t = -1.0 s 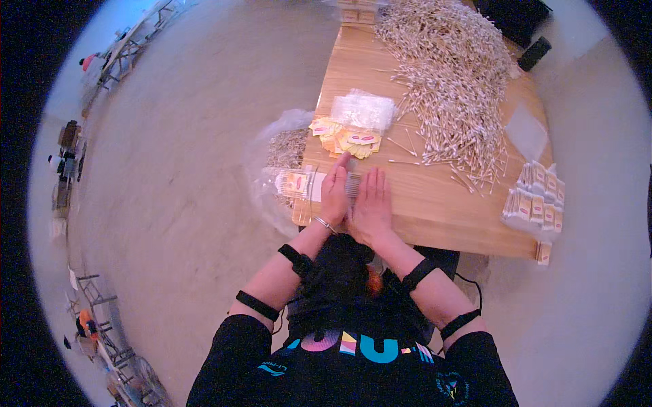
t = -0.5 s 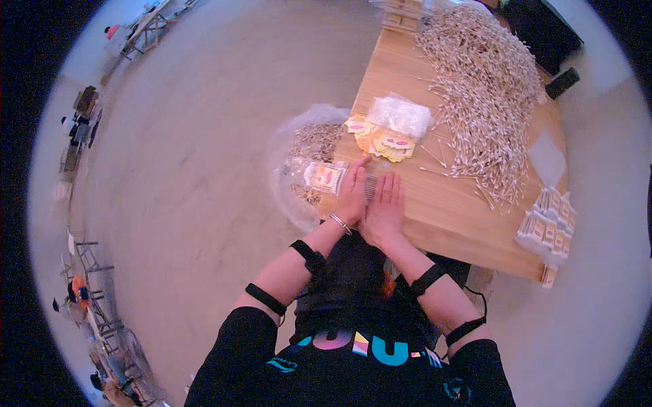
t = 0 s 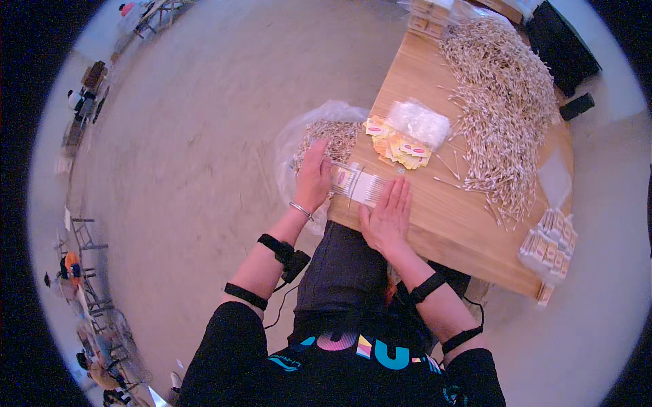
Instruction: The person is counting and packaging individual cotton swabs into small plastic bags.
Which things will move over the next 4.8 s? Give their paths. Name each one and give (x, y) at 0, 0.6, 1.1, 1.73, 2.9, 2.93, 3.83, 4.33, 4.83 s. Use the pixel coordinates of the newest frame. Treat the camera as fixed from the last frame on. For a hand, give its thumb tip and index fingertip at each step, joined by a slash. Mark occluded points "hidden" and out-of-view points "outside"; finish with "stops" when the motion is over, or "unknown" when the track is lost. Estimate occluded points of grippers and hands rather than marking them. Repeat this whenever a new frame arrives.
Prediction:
bunch of cotton swabs: (370, 186) (355, 181) (361, 182) hidden hidden hidden hidden hidden hidden
left hand: (329, 160)/(326, 141) (334, 160)/(342, 157) (330, 156)/(339, 154) (329, 157)/(341, 151) (434, 217)/(439, 209) (434, 217)/(438, 210) (437, 216)/(445, 203) (435, 217)/(446, 196) (437, 217)/(445, 193)

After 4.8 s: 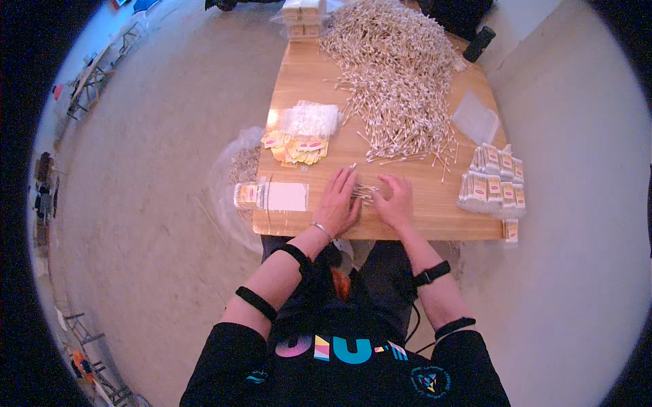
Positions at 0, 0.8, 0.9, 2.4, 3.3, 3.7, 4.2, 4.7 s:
bunch of cotton swabs: (363, 192) (369, 193) (369, 192) (343, 200) (344, 184) (346, 195) (349, 188) (352, 189)
left hand: (358, 199)/(355, 173) (359, 196)/(361, 188) (359, 196)/(361, 188) (330, 182)/(332, 167) stops
right hand: (376, 192)/(380, 180) (411, 201)/(411, 198) (412, 200)/(413, 197) (340, 218)/(356, 184) (342, 196)/(356, 163) (346, 216)/(355, 183) (359, 201)/(360, 193) (362, 206)/(361, 197)

